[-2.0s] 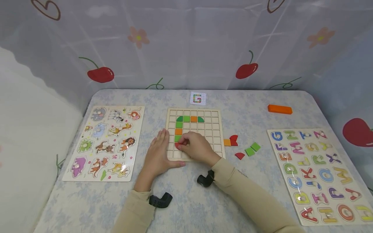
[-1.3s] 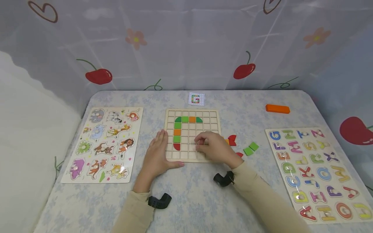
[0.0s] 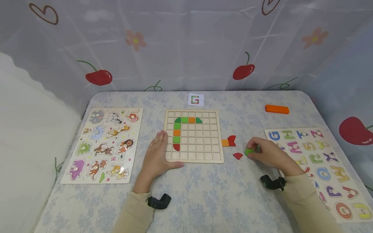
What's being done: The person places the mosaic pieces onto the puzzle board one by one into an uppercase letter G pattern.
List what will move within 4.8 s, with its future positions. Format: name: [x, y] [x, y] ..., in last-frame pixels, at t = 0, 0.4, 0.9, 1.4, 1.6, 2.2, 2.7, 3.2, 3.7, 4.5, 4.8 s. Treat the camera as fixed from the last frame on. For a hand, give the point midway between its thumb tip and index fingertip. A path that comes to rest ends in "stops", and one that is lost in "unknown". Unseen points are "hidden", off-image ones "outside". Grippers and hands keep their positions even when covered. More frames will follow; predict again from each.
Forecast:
light green square tile: [249, 151] [238, 142] [203, 142] [185, 146] stops
orange square tile: [225, 142] [225, 142] [225, 142] [225, 142] [225, 142] [225, 142] [225, 142] [225, 142] [226, 143] [201, 144] [192, 146]
right hand: [249, 153] [239, 143] [204, 142] [186, 147] [185, 147] [185, 149] [192, 147] [223, 141] [227, 144] [202, 145] [194, 147]

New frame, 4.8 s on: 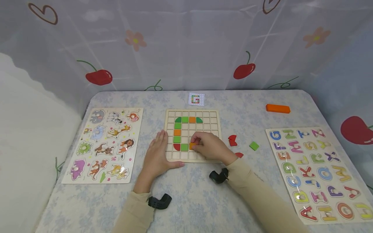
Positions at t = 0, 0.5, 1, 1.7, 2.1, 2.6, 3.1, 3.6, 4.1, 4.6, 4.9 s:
red quarter-circle tile: [233, 144] [233, 144] [233, 144] [233, 144] [233, 144] [235, 146] [221, 142] [202, 145] [200, 148] stops
right hand: [194, 146] [193, 148] [199, 148] [235, 146] [233, 146] [235, 149] [219, 144] [201, 148] [200, 151] [207, 147] [225, 143]

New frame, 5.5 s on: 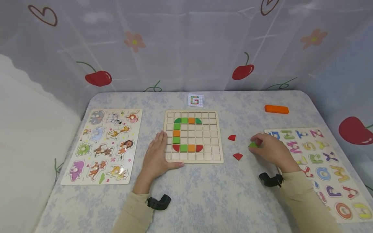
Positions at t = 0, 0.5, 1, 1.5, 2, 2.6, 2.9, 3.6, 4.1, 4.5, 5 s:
light green square tile: [253, 146] [252, 144] [231, 138] [204, 140] [199, 140] stops
red quarter-circle tile: [232, 138] [232, 138] [232, 138] [232, 138] [232, 138] [232, 138] [232, 138] [232, 138] [234, 138] [221, 132] [201, 133]
right hand: [251, 146] [251, 146] [231, 139] [204, 140] [199, 141] [200, 142] [215, 137] [234, 139] [235, 140] [222, 134] [201, 134]

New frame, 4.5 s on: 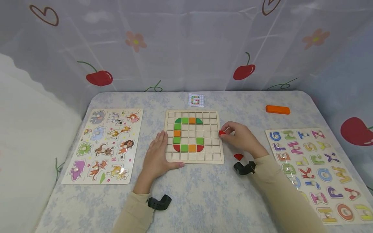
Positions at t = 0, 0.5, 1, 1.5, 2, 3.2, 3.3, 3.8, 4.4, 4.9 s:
red quarter-circle tile: [222, 133] [202, 133] stops
red quarter-circle tile: [238, 157] hidden hidden hidden hidden [238, 155] [238, 156] [238, 153] [226, 141] [204, 133]
right hand: [222, 134] [202, 134] [200, 134] [200, 135] [200, 135] [237, 155] [239, 157] [240, 156] [227, 142] [205, 133]

